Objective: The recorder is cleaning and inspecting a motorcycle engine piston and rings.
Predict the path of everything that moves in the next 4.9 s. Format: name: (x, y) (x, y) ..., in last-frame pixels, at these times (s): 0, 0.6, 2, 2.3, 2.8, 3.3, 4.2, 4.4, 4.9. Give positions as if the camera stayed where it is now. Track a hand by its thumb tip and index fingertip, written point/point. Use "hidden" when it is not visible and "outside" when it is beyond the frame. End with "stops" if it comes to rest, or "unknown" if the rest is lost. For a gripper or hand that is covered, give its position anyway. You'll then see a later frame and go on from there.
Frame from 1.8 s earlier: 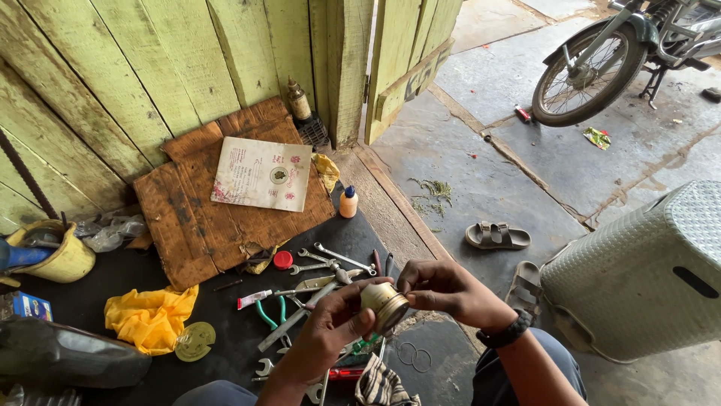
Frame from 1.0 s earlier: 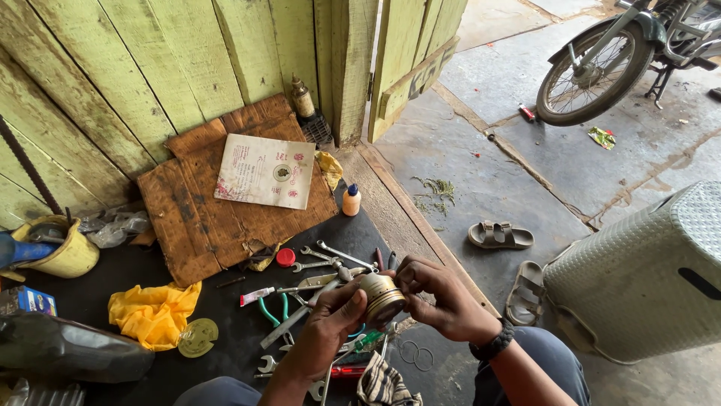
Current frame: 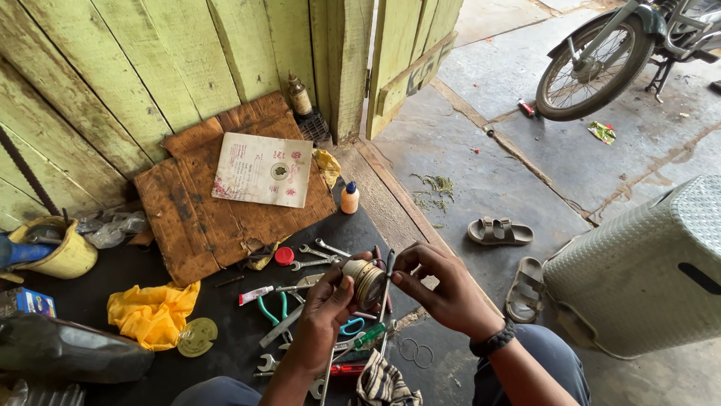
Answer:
metal engine piston: (365, 283) (376, 290) (369, 292) (366, 290) (352, 285) (344, 306) stops
thin piston ring: (382, 288) (383, 292) (381, 289) (380, 288) (390, 277) (367, 285) stops
left hand: (348, 276)/(368, 257) (365, 289)/(379, 270) (366, 277)/(363, 276) (361, 275)/(361, 277) (342, 267)/(342, 269) (336, 273)/(351, 279) (349, 281)/(353, 278) stops
right hand: (395, 280)/(398, 271) (397, 277)/(392, 268) (387, 291)/(386, 259) (383, 307)/(389, 269) (415, 245)/(404, 255) (388, 271)/(367, 275) stops

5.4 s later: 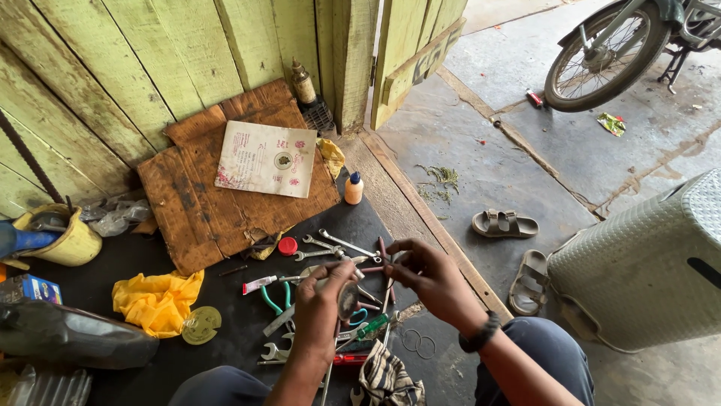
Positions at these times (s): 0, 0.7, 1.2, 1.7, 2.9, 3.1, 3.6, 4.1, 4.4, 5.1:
metal engine piston: (344, 298) (266, 279) (187, 287) (216, 276) (371, 278) (379, 288) (379, 286) (379, 279) (377, 279) (371, 280)
thin piston ring: (381, 273) (408, 323) (407, 319) (413, 316) stops
left hand: (348, 264)/(354, 275) (229, 251)/(257, 257) (132, 273)/(167, 271) (168, 259)/(201, 257) (375, 297)/(361, 259) (393, 315)/(373, 278) (395, 314)/(364, 274) (394, 309)/(364, 280) (398, 309)/(369, 289) (390, 305)/(358, 257)
right hand: (390, 271)/(383, 254) (425, 329)/(422, 328) (423, 326)/(419, 326) (400, 280)/(387, 269) (388, 303)/(378, 264) (391, 299)/(378, 265) (392, 298)/(377, 260) (394, 288)/(378, 255) (399, 286)/(384, 255) (395, 292)/(393, 247)

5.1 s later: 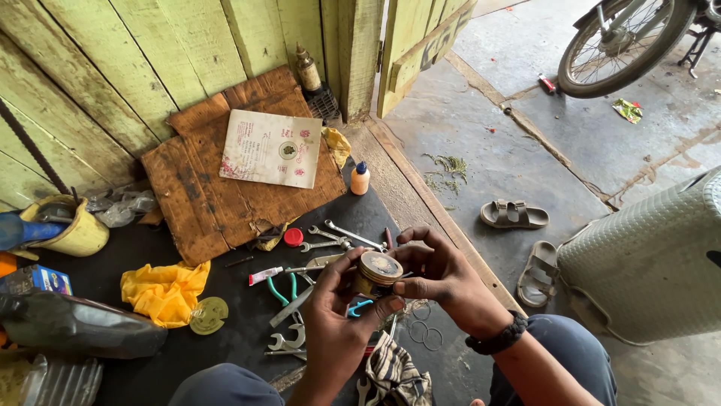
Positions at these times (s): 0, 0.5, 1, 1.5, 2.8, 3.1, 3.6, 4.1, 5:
left hand: (397, 300)/(364, 251) (400, 300)/(370, 251) (395, 295)/(365, 247) (357, 273)/(365, 252) (373, 283)/(352, 248) (336, 262)/(363, 253) (325, 261)/(376, 263) (326, 261)/(378, 265) (363, 279)/(357, 250)
right hand: (402, 287)/(400, 240) (404, 289)/(400, 244) (401, 286)/(403, 248) (403, 276)/(406, 254) (403, 278)/(400, 247) (402, 273)/(399, 254) (392, 283)/(391, 261) (392, 283)/(392, 264) (399, 282)/(384, 250)

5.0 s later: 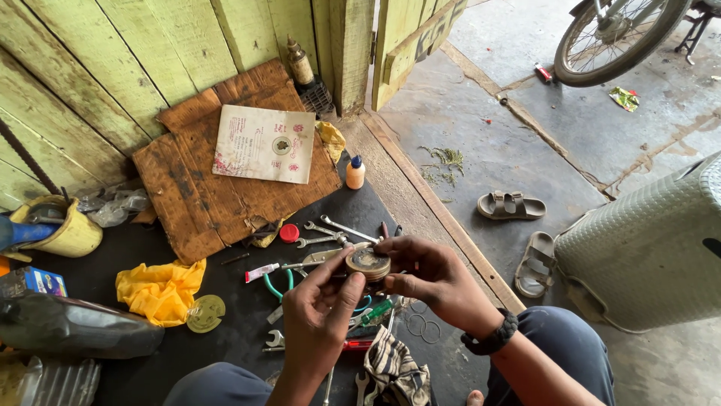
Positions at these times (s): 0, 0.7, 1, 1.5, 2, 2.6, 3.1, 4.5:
metal engine piston: (368, 267) (368, 272) (368, 272) (368, 271) (367, 274) (366, 274) (363, 275) (374, 289)
left hand: (356, 277)/(351, 248) (369, 285)/(353, 250) (364, 282)/(353, 250) (361, 282)/(353, 250) (350, 274)/(355, 252) (348, 271)/(355, 255) (363, 271)/(367, 256) (381, 300)/(350, 259)
right hand: (393, 279)/(378, 247) (389, 280)/(377, 250) (391, 277)/(377, 251) (394, 273)/(384, 251) (392, 266)/(383, 254) (397, 257)/(389, 252) (385, 274)/(385, 260) (405, 275)/(398, 276)

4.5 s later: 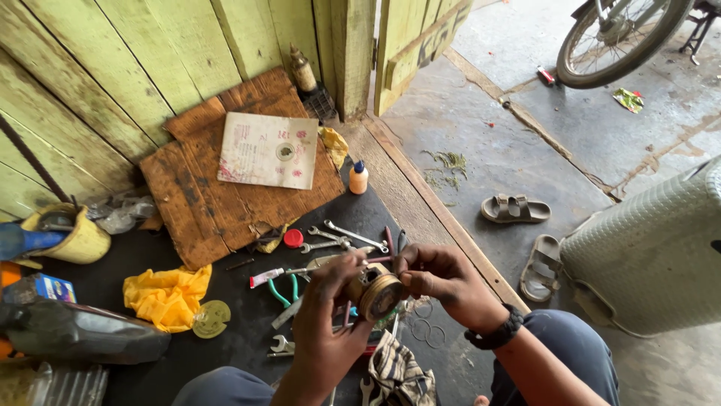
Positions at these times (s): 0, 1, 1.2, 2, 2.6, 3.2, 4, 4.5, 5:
metal engine piston: (377, 292) (370, 276) (373, 277) (378, 280) (377, 285) (381, 288) (358, 274) (341, 259) (350, 254)
thin piston ring: (389, 297) (381, 274) (383, 275) (387, 279) (387, 276) (387, 270) (383, 262) hidden hidden
striped cloth rag: (399, 371) (399, 371) (399, 371) (399, 371) (399, 371) (399, 371) (399, 371) (399, 371) (382, 376)
left hand: (384, 302)/(353, 261) (373, 290)/(363, 249) (374, 293)/(365, 250) (378, 297)/(364, 253) (400, 303)/(377, 255) (410, 303)/(382, 268) (374, 269)/(353, 263) (343, 255)/(330, 249) (377, 272)/(322, 234)
right hand: (408, 278)/(402, 279) (396, 259)/(386, 256) (395, 261)/(392, 256) (389, 265)/(382, 257) (394, 261)/(387, 255) (395, 260)/(388, 254) (398, 260)/(393, 261) (415, 302)/(423, 309) (396, 345)/(397, 329)

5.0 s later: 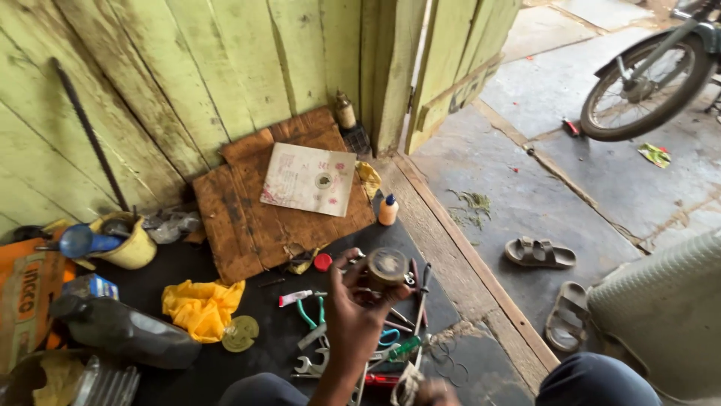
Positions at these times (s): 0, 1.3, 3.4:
metal engine piston: (383, 271) (340, 253) (246, 248)
striped cloth rag: (409, 387) (445, 340) (175, 173)
left hand: (408, 289)/(358, 250) (352, 259)/(314, 237) (251, 254)/(234, 260)
right hand: (412, 374)/(414, 357) (434, 286)/(411, 293) (344, 186)/(328, 189)

